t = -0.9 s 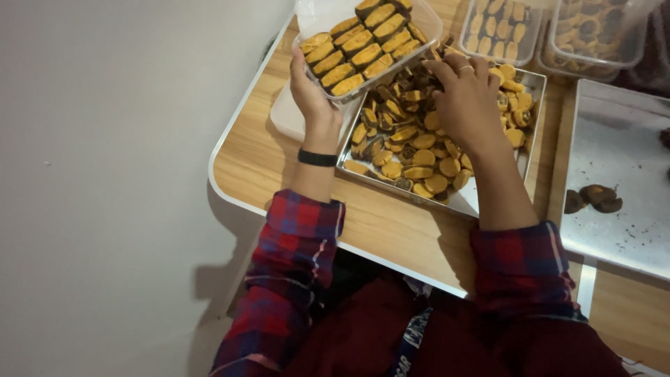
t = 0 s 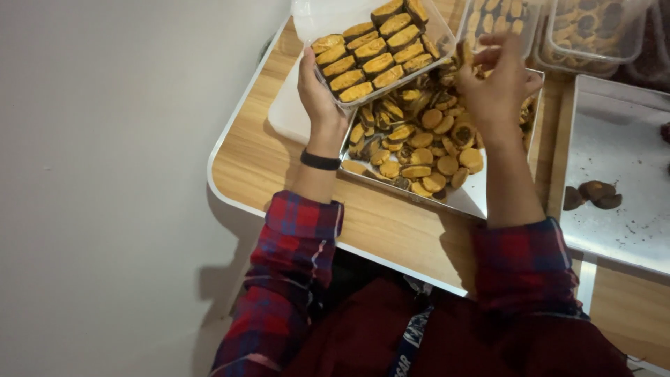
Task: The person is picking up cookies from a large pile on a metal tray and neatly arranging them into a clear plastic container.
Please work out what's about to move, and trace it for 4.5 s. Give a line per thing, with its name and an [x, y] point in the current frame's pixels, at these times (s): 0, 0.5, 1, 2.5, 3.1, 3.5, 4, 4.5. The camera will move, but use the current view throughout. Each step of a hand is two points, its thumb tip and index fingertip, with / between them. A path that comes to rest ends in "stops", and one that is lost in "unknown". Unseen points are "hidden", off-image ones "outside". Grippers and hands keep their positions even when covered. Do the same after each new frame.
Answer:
clear plastic container of cookies: [379, 50] [400, 64] [403, 64] [373, 51] [383, 54] [407, 67] [412, 68] [414, 74]
yellow and chocolate cookie: [465, 54] [456, 57] [456, 59] [426, 39] [434, 47] hidden hidden hidden
yellow and chocolate cookie: hidden hidden hidden hidden [438, 105] [446, 76] [444, 81] [446, 89]
left hand: [307, 51]/[326, 44] [335, 56]/[349, 44] [335, 56]/[351, 48] [304, 53]/[319, 43] [312, 52]/[328, 45] [340, 57]/[357, 52] [345, 58]/[362, 54] [348, 59]/[364, 53]
right hand: [464, 70]/[480, 45] [463, 65]/[467, 58] [459, 65]/[464, 52] [439, 109]/[429, 98] [451, 93]/[441, 98] [461, 65]/[463, 66] [459, 70]/[460, 71] [449, 88]/[445, 86]

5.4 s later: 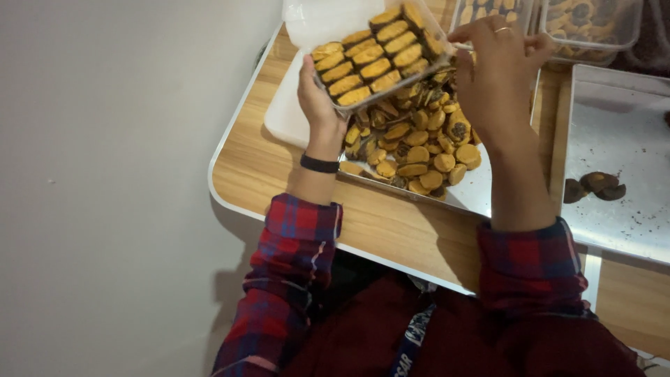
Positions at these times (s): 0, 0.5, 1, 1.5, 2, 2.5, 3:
clear plastic container of cookies: [379, 57] [350, 47] [359, 50] [376, 57] [381, 59] stops
yellow and chocolate cookie: [432, 43] [401, 22] [412, 30] hidden hidden hidden hidden
yellow and chocolate cookie: [415, 68] [389, 50] [399, 58] [415, 74] hidden hidden hidden
left hand: [306, 59]/[330, 52] [281, 59]/[300, 48] [290, 57]/[309, 48] [309, 59]/[327, 50] [314, 58]/[333, 48] stops
right hand: [461, 53]/[449, 41] [411, 98]/[396, 84] [409, 98]/[405, 90] [424, 53]/[422, 53] [451, 67]/[421, 79] [458, 66]/[418, 79] [466, 78]/[420, 88]

